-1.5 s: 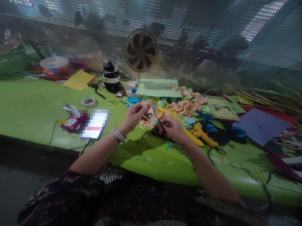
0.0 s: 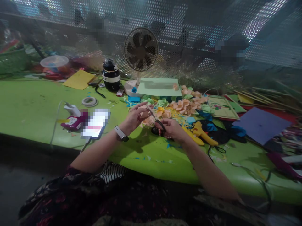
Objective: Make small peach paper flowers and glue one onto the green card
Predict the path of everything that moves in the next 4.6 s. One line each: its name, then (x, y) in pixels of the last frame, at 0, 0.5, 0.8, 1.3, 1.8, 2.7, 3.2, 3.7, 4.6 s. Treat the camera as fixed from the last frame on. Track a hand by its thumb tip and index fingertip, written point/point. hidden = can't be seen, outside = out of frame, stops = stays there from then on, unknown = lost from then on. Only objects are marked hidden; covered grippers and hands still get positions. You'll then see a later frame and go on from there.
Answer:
black-handled scissors: (158, 121) (168, 112) (174, 115) (175, 119) (174, 115) stops
small peach paper flower piece: (148, 109) (144, 104) (136, 98) (134, 95) (155, 113) (158, 117) (156, 117) (157, 115) (142, 97)
left hand: (147, 109)/(147, 103) (145, 107)/(145, 102) (138, 102)/(135, 95) (136, 100)/(133, 92) (154, 112)/(152, 102) (134, 102)/(134, 99) (155, 120)/(157, 120) (155, 119)/(155, 118) (141, 99)/(140, 99)
right hand: (152, 125)/(158, 127) (164, 116)/(167, 118) (173, 116)/(177, 118) (175, 121)/(178, 121) (154, 121)/(155, 116) (159, 118)/(160, 120) (158, 119)/(158, 121) (161, 116)/(160, 116) (174, 126)/(174, 125)

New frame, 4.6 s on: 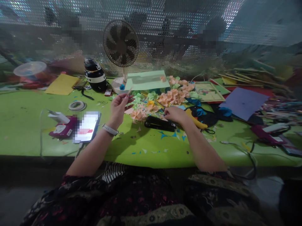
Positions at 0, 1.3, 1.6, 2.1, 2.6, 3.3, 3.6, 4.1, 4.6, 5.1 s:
small peach paper flower piece: (129, 94) (146, 107) stops
dark blue pen: (166, 114) (153, 110) (153, 110) (153, 111) (153, 112) (153, 113) (152, 113) (152, 115) (153, 112) (153, 112)
left hand: (129, 95)/(128, 96) (144, 108)/(145, 104) (145, 107)/(145, 105) (146, 108)/(146, 105) (146, 109)/(146, 106) (146, 108)/(146, 108) (144, 107)/(142, 108) (144, 106)/(143, 108) stops
right hand: (166, 117)/(166, 117) (150, 113)/(149, 111) (151, 113)/(150, 111) (151, 113)/(150, 112) (150, 115)/(149, 113) (149, 116)/(148, 114) (147, 116)/(146, 111) (147, 117)/(143, 114) (148, 113)/(147, 114) (147, 115)/(147, 115)

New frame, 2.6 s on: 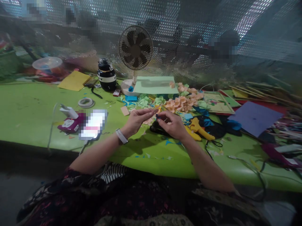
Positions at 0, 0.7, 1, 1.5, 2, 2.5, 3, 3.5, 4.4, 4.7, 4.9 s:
right hand: (158, 120)/(157, 117) (157, 120)/(155, 119) (154, 121)/(153, 115) (154, 121)/(150, 118) (155, 117)/(154, 118) (154, 119)/(154, 119) (155, 118)/(154, 116) stops

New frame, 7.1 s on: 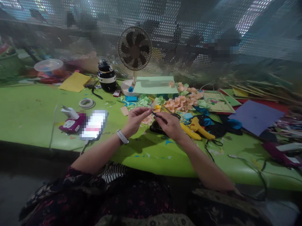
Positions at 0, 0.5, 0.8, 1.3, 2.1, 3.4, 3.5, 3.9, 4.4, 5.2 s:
small peach paper flower piece: (153, 111) (153, 112) (152, 110) (152, 111) (152, 111) (151, 110) (152, 110) (152, 110) (149, 106) (153, 111)
left hand: (152, 111)/(150, 110) (151, 112)/(149, 112) (152, 111)/(150, 110) (152, 111)/(149, 110) (151, 110)/(149, 110) (150, 110)/(149, 109) (150, 110)/(150, 109) (150, 109)/(149, 109) (147, 106)/(146, 106) (150, 108)/(150, 111)
right hand: (155, 118)/(152, 115) (153, 120)/(152, 116) (157, 117)/(154, 117) (153, 120)/(152, 116) (154, 120)/(149, 117) (155, 120)/(151, 116) (155, 120)/(151, 116) (155, 119)/(151, 115) (155, 120)/(151, 117) (161, 115)/(160, 115)

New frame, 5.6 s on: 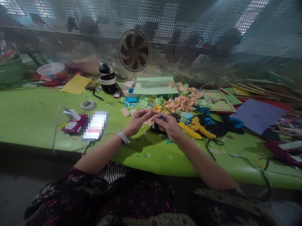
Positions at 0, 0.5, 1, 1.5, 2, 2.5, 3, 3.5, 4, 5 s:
left hand: (152, 112)/(153, 113) (156, 118)/(156, 118) (152, 112)/(152, 112) (153, 114)/(154, 111) (154, 115)/(154, 113) (154, 116)/(154, 114) (155, 116)/(153, 116) (151, 110)/(148, 112) stops
right hand: (153, 118)/(156, 120) (159, 112)/(160, 113) (163, 110)/(160, 116) (157, 115)/(157, 121) (156, 116)/(156, 121) (156, 117)/(157, 124) (156, 118)/(155, 124) (154, 119)/(151, 116) stops

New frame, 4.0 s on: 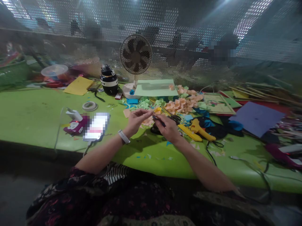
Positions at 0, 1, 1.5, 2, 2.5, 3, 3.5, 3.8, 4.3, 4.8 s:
small peach paper flower piece: (154, 113) (154, 113) (154, 113) (154, 113) (154, 113) (149, 108) (155, 113) (156, 115) (154, 118) (139, 99)
dark blue pen: (160, 121) (161, 120) (161, 120) (161, 120) (161, 120) (160, 119) (169, 118) (163, 120) (162, 121) (156, 129)
left hand: (152, 113)/(149, 114) (152, 112)/(150, 112) (152, 113)/(149, 114) (152, 113)/(150, 114) (152, 114)/(151, 113) (147, 108)/(146, 108) (154, 115)/(153, 113) (157, 119)/(156, 117) (156, 121)/(155, 119) (141, 101)/(140, 101)
right hand: (154, 120)/(151, 116) (155, 119)/(153, 116) (154, 120)/(153, 117) (155, 120)/(153, 118) (156, 118)/(152, 117) (156, 118)/(153, 118) (158, 116)/(159, 114) (157, 119)/(153, 115) (158, 121)/(153, 117) (152, 129)/(153, 130)

